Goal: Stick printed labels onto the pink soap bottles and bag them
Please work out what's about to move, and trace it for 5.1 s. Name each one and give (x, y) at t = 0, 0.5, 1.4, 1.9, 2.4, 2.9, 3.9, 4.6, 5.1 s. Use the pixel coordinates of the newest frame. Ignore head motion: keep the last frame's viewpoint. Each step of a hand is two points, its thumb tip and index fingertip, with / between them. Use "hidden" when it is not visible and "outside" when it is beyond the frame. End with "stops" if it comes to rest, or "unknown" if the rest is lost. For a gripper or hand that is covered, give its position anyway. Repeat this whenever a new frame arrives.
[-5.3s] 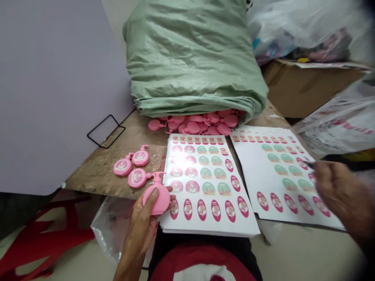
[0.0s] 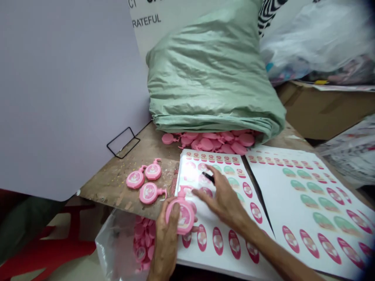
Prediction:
pink soap bottle: (180, 215) (150, 184) stops
pink soap bottle: hidden hidden (184, 186) (185, 186) (186, 191) (189, 195) (189, 195) (186, 193) (132, 195)
pink soap bottle: (135, 180) (123, 164) (123, 161) stops
pink soap bottle: (148, 193) (134, 173) (133, 169) stops
black tweezers: (209, 177) (198, 143) (205, 204) (204, 205) (214, 188) (211, 190) (210, 190) (214, 173) (219, 153)
round pink label: (181, 216) (150, 184) stops
round pink label: hidden (189, 209) (189, 209) (189, 207) (192, 191) (189, 195) (188, 195) (186, 193) (132, 194)
left hand: (173, 203)/(174, 200) (152, 179)/(144, 173) (191, 180)/(190, 178) (191, 180)/(188, 177) (178, 174)/(190, 175) (176, 175)/(194, 176) (174, 175)/(193, 176) (197, 195)/(192, 180) (135, 189)/(136, 191)
right hand: (197, 184)/(205, 163) (200, 144)/(198, 144) (201, 202)/(202, 204) (198, 203)/(203, 207) (204, 188)/(200, 184) (200, 191)/(196, 185) (200, 189)/(196, 186) (201, 184)/(206, 164) (210, 156)/(212, 150)

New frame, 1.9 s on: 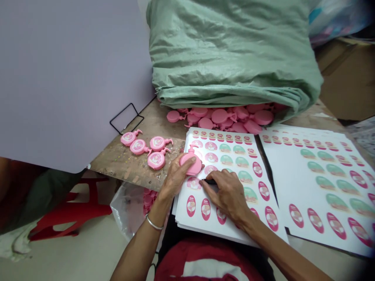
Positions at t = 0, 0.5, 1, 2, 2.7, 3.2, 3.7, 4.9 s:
pink soap bottle: (190, 164) (191, 168) (195, 172) (195, 172) (192, 170) (138, 171) (136, 162) (136, 162)
black tweezers: (209, 182) (223, 166) (219, 167) (218, 167) (224, 150) (230, 131) hidden (228, 169)
round pink label: (194, 183) (199, 168) (195, 172) (195, 172) (192, 169) (138, 170) (136, 162) (136, 161)
left hand: (197, 158)/(194, 155) (184, 151)/(197, 153) (181, 152)/(201, 154) (179, 152)/(199, 153) (203, 172)/(199, 158) (139, 165)/(141, 167) (133, 158)/(130, 159) (209, 167)/(206, 165)
right hand: (203, 181)/(208, 184) (211, 166)/(207, 161) (207, 168)/(203, 162) (208, 166)/(203, 163) (209, 162)/(215, 140) (219, 133)/(222, 128) (233, 116)/(232, 115) (224, 167)/(225, 170)

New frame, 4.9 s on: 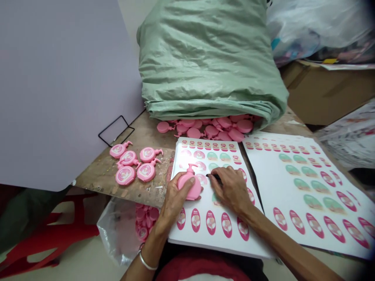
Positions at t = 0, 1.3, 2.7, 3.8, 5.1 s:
pink soap bottle: (189, 186) (189, 183) (188, 185) (133, 159) (133, 159)
black tweezers: (216, 177) (215, 180) (208, 180) hidden (199, 175)
round pink label: (202, 180) (194, 184) (188, 185) (133, 158) (132, 160)
left hand: (195, 177)/(194, 175) (178, 168)/(187, 165) (187, 176)/(189, 169) (144, 155)/(134, 145) (186, 155)/(187, 154)
right hand: (211, 176)/(213, 178) (205, 180)/(200, 175) (197, 178)/(194, 174) (199, 132)/(200, 130) (194, 174)/(196, 176)

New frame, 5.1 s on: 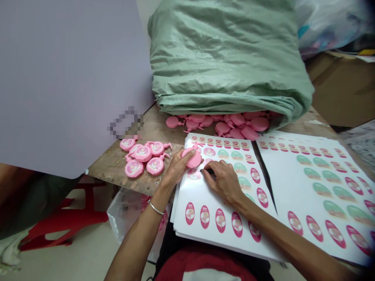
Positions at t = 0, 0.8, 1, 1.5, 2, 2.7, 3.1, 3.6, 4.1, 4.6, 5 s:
pink soap bottle: (192, 158) (189, 157) (192, 161) (196, 164) (197, 164) (196, 165) (168, 164) (149, 146) (154, 147) stops
pink soap bottle: hidden hidden hidden hidden hidden hidden hidden hidden (216, 174) (197, 177) (191, 177)
black tweezers: (209, 172) (222, 166) (221, 158) (218, 162) (218, 162) (225, 150) (248, 137) (242, 158) (233, 189) (221, 170) (202, 188)
round pink label: (194, 174) (200, 169) (200, 160) (197, 164) (197, 164) (196, 164) (168, 163) (149, 145) (154, 147) stops
left hand: (198, 151)/(198, 150) (193, 149)/(195, 150) (185, 146)/(197, 149) (184, 149)/(202, 150) (183, 149)/(201, 149) (204, 164)/(202, 154) (175, 159)/(170, 155) (151, 138)/(144, 140) (204, 159)/(214, 166) (198, 167)/(197, 162) (193, 168)/(191, 159)
right hand: (205, 170)/(206, 173) (209, 166)/(210, 165) (211, 158)/(208, 154) (209, 161)/(206, 156) (209, 162)/(206, 157) (211, 155)/(216, 140) (234, 138)/(241, 130) (256, 139)/(256, 129) (237, 176)/(225, 169) (209, 171)/(209, 169) (198, 190)/(197, 176)

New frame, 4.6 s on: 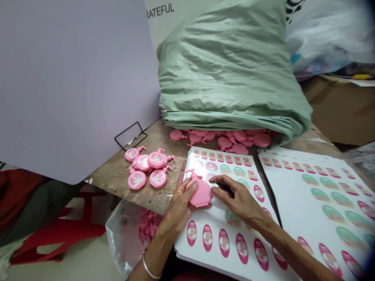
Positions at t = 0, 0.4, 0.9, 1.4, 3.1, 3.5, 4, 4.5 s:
pink soap bottle: (199, 193) (193, 192) (199, 185) (200, 186) (201, 187) (203, 196) (175, 185) (173, 177)
black tweezers: (223, 187) (204, 205) (227, 176) (228, 179) (221, 184) (215, 174) (195, 144) hidden
round pink label: (212, 179) (212, 179) (212, 179) (212, 179) (201, 187) (203, 194) (186, 184) (173, 176)
left hand: (200, 183)/(199, 177) (196, 183)/(194, 173) (204, 176)/(202, 175) (206, 177)/(203, 175) (194, 174)/(199, 172) (212, 203)/(207, 187) (176, 181)/(173, 177) (152, 184)/(150, 174)
right hand: (210, 188)/(211, 185) (200, 207)/(199, 192) (222, 174)/(222, 177) (221, 176)/(223, 179) (209, 181)/(206, 179) (201, 184)/(209, 163) (192, 146)/(193, 146) (174, 137)/(176, 136)

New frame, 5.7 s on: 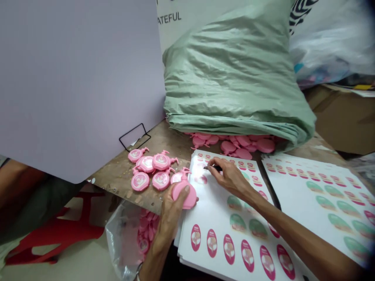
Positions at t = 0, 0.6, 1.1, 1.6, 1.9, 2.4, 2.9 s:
pink soap bottle: (184, 195) (192, 189) (192, 189) (192, 188) (192, 189) (193, 190) (184, 186)
black tweezers: (215, 167) (215, 180) (216, 181) (216, 181) (216, 182) (214, 171) (227, 172)
left hand: (189, 186)/(187, 185) (196, 181)/(194, 178) (194, 181)/(194, 178) (194, 181)/(194, 178) (195, 181)/(195, 179) (196, 182)/(195, 177) (189, 181)/(184, 173)
right hand: (208, 166)/(208, 169) (212, 178)/(212, 181) (213, 178)/(212, 181) (213, 177)/(213, 181) (210, 180)/(213, 183) (203, 174)/(211, 176) (219, 172)/(216, 173)

